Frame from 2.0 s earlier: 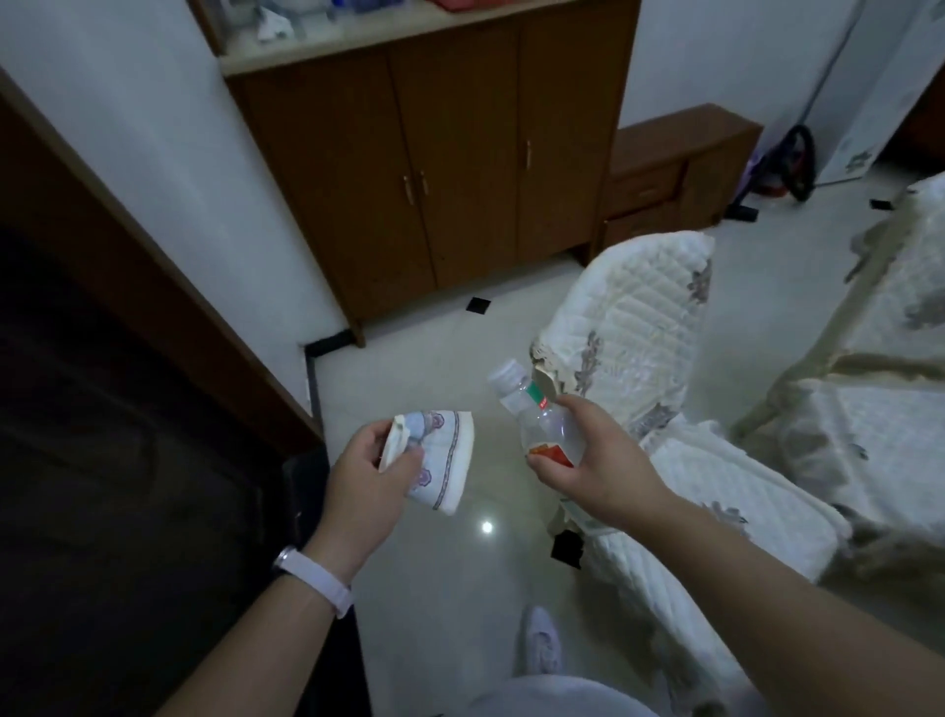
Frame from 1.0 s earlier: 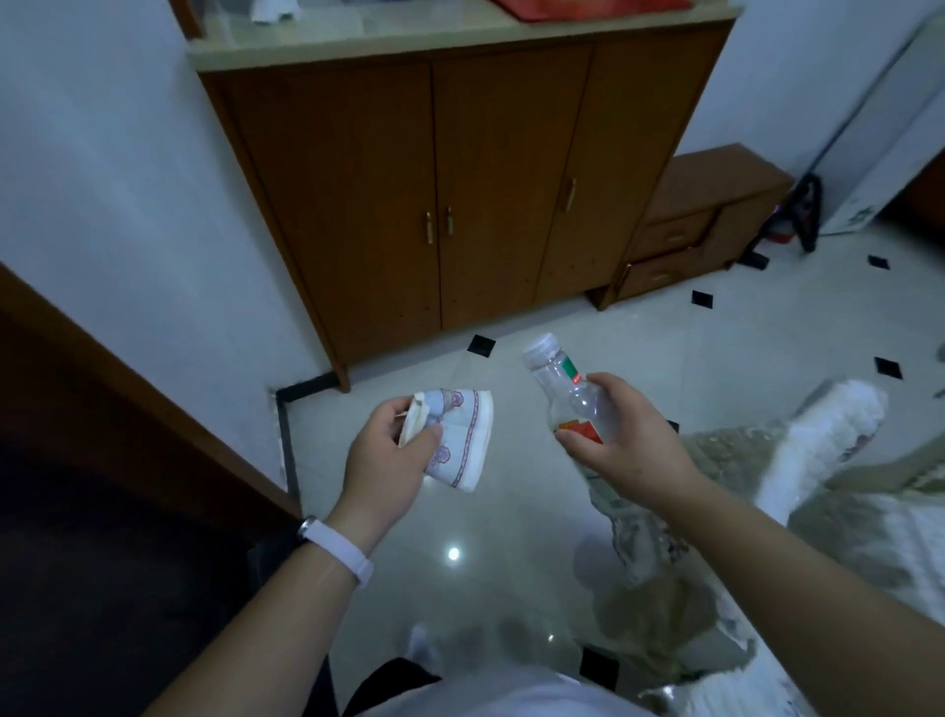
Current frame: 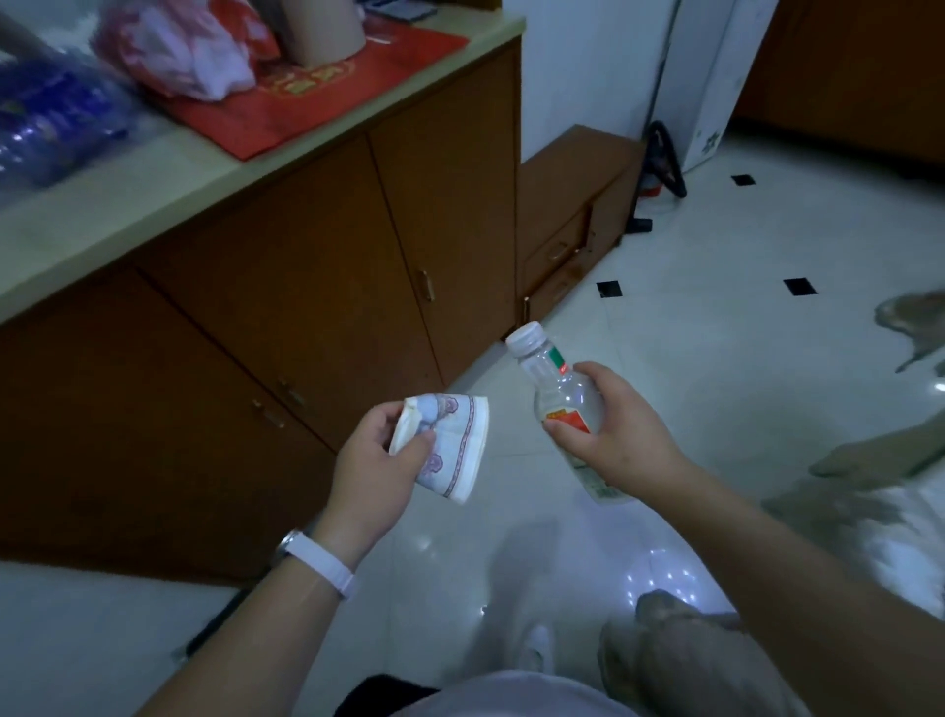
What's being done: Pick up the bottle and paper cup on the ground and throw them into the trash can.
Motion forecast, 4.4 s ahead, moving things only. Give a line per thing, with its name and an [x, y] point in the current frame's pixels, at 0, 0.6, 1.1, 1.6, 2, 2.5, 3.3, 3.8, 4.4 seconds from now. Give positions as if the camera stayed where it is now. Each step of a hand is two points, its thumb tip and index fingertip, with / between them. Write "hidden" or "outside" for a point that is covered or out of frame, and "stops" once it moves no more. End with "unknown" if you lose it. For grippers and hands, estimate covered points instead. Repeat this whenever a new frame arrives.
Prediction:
flattened paper cup with purple pattern: [446, 444] [553, 261] [632, 164] [770, 121] [860, 79] [912, 36] outside outside outside
clear bottle with red and green label: [571, 409] [661, 268] [721, 183] [855, 147] outside outside outside outside outside
left hand: [426, 432]/[424, 411] [542, 254]/[545, 236] [626, 157]/[632, 141] [765, 112]/[771, 99] [855, 71]/[866, 54] [909, 31]/[920, 16] outside outside outside
right hand: [544, 422]/[570, 366] [639, 273]/[674, 244] [696, 183]/[742, 165] [834, 141]/[874, 137] [923, 119]/outside outside outside outside outside

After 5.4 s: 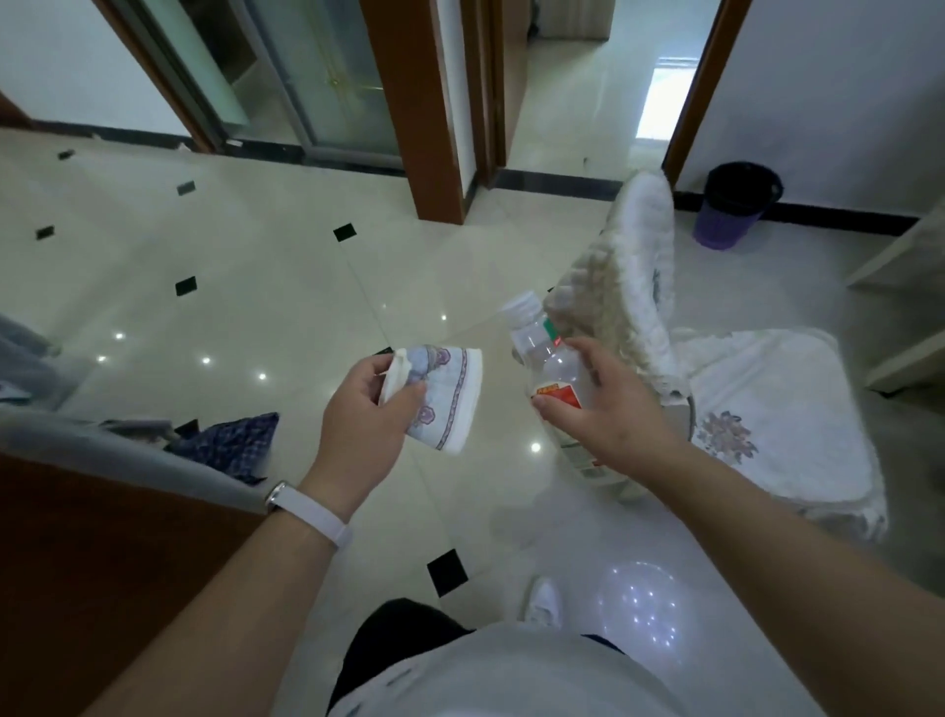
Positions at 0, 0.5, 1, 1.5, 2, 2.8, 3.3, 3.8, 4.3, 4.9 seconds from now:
flattened paper cup with purple pattern: [439, 395] [407, 240] [407, 146] [489, 66] [595, 7] outside outside outside [783, 105] [747, 175]
clear bottle with red and green label: [563, 384] [503, 240] [485, 152] [559, 78] [663, 45] outside [828, 9] [868, 29] [808, 112] [761, 179]
left hand: [416, 383]/[412, 366] [392, 227]/[391, 217] [396, 132]/[398, 126] [480, 53]/[483, 46] outside outside outside outside [783, 102]/[785, 98] [749, 173]/[749, 170]
right hand: [536, 395]/[560, 338] [478, 244]/[514, 210] [462, 153]/[499, 131] [543, 75]/[570, 65] [650, 38]/[677, 33] outside [818, 2]/[846, 7] [860, 21]/[884, 33] [802, 106]/[821, 118] [754, 172]/[769, 185]

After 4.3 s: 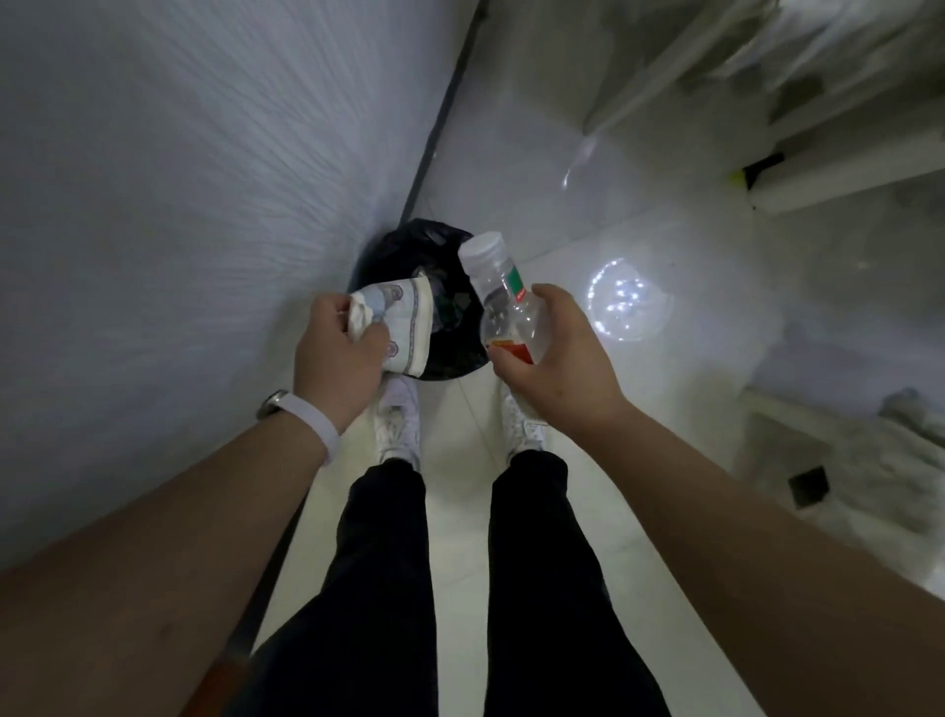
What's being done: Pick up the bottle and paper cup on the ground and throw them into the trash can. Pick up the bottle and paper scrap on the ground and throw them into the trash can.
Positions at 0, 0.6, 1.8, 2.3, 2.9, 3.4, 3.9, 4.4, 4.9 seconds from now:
flattened paper cup with purple pattern: [396, 324] [412, 295] hidden hidden hidden hidden hidden hidden hidden
clear bottle with red and green label: [511, 325] [448, 287] hidden hidden hidden hidden hidden hidden hidden
left hand: [382, 319]/[363, 305] [409, 292]/[396, 284] [702, 312]/[697, 219] outside unknown
right hand: [494, 344]/[531, 283] [432, 302]/[461, 272] [775, 387]/[797, 329] unknown

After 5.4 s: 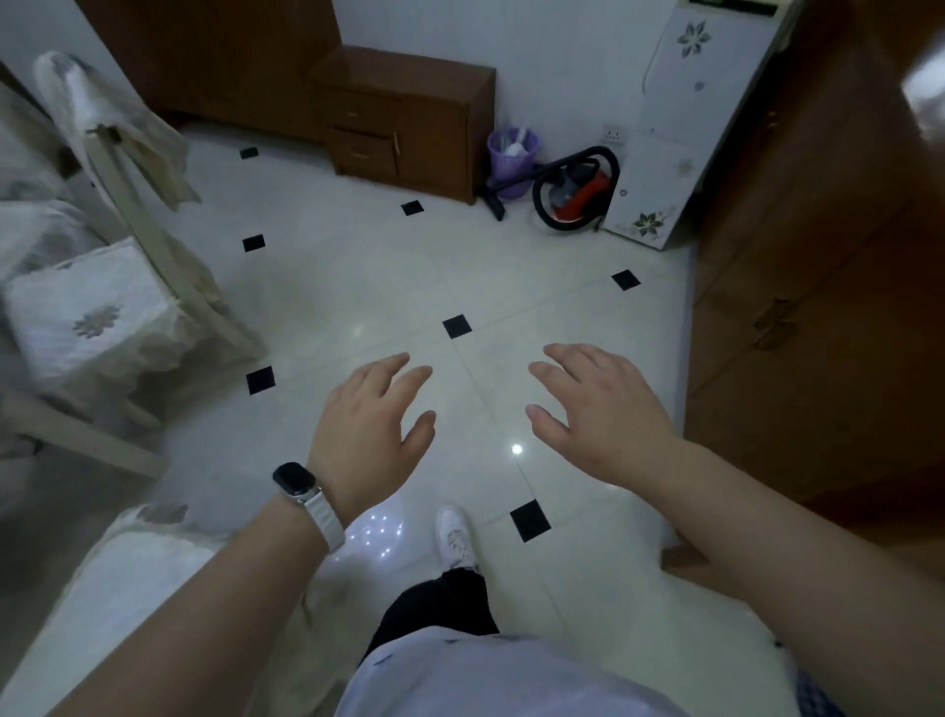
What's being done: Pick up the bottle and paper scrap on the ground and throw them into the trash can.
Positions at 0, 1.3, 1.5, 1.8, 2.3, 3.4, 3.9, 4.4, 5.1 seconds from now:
left hand: [426, 415]/[418, 376] [439, 74]/[426, 67] [415, 69]/[402, 67] [365, 54]/[356, 53] [284, 6]/[276, 7] outside outside outside outside
right hand: [538, 408]/[544, 377] [501, 52]/[497, 53] [468, 44]/[463, 45] [413, 31]/[413, 32] outside outside outside outside outside

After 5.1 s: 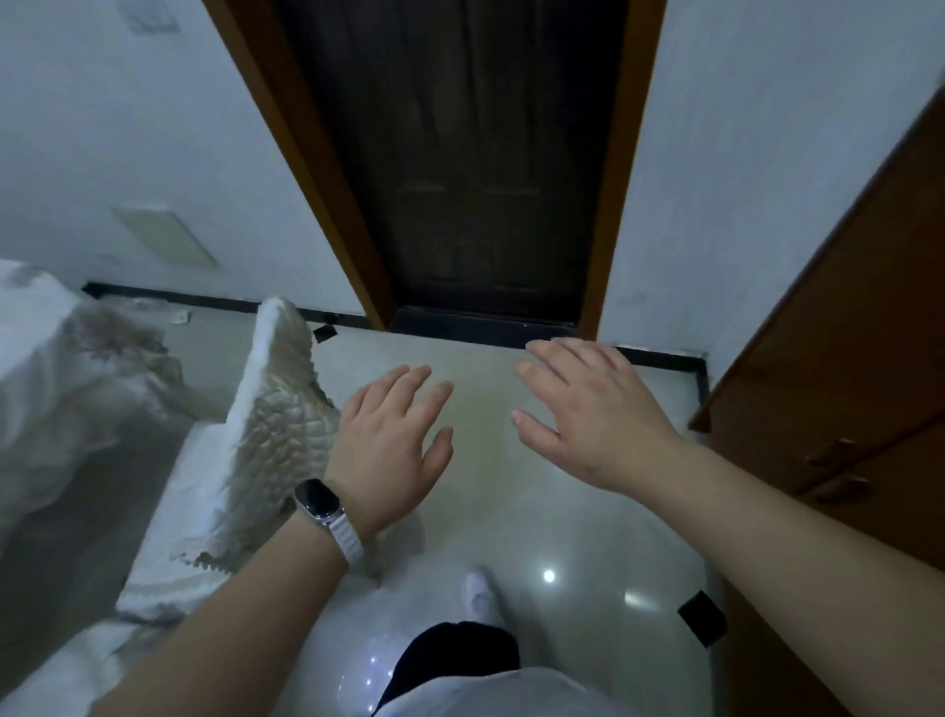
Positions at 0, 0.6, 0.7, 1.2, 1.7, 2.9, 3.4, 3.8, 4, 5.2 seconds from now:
left hand: [442, 431]/[437, 391] [333, 246]/[329, 233] [318, 235]/[313, 224] [309, 185]/[299, 178] [254, 163]/[238, 161] [62, 185]/[55, 192] [25, 160]/[21, 168] [5, 165]/[2, 171] outside [57, 244]/[58, 246]
right hand: [519, 413]/[525, 375] [385, 220]/[388, 202] [370, 209]/[373, 194] [345, 146]/[341, 141] [292, 120]/[288, 127] [98, 152]/[103, 157] [52, 139]/[56, 142] [42, 145]/[47, 147] [28, 154]/[37, 156] [84, 238]/[93, 239]

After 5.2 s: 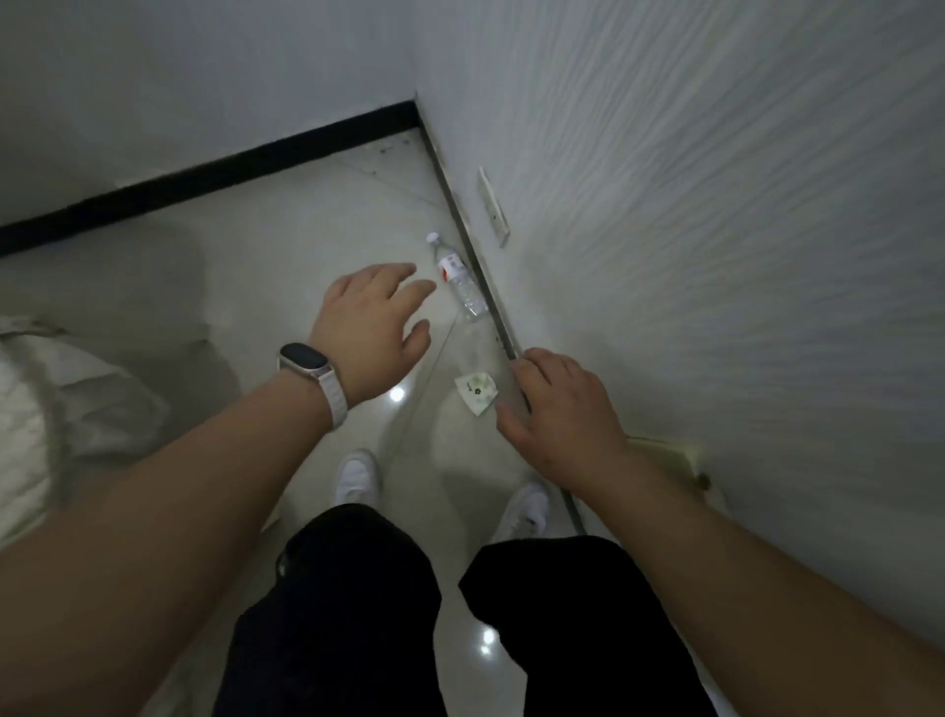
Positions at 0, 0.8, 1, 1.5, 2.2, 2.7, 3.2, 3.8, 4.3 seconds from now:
clear bottle with white and red label: [456, 276] [456, 276] [456, 276] [454, 278] [391, 308] [341, 289] [141, 348] hidden hidden
white paper scrap with green and blue print: [477, 392] [477, 392] [477, 392] [476, 397] [455, 318] [421, 293] [334, 279] hidden hidden
left hand: [420, 326]/[420, 291] [455, 322]/[462, 297] [458, 316]/[468, 291] [452, 312]/[469, 284] [406, 326]/[402, 291] [367, 301]/[343, 269] [179, 349]/[96, 297] unknown
right hand: [504, 408]/[518, 378] [466, 371]/[473, 344] [469, 381]/[473, 351] [479, 395]/[480, 375] [460, 320]/[462, 317] [428, 293]/[433, 295] [354, 277]/[367, 283] unknown

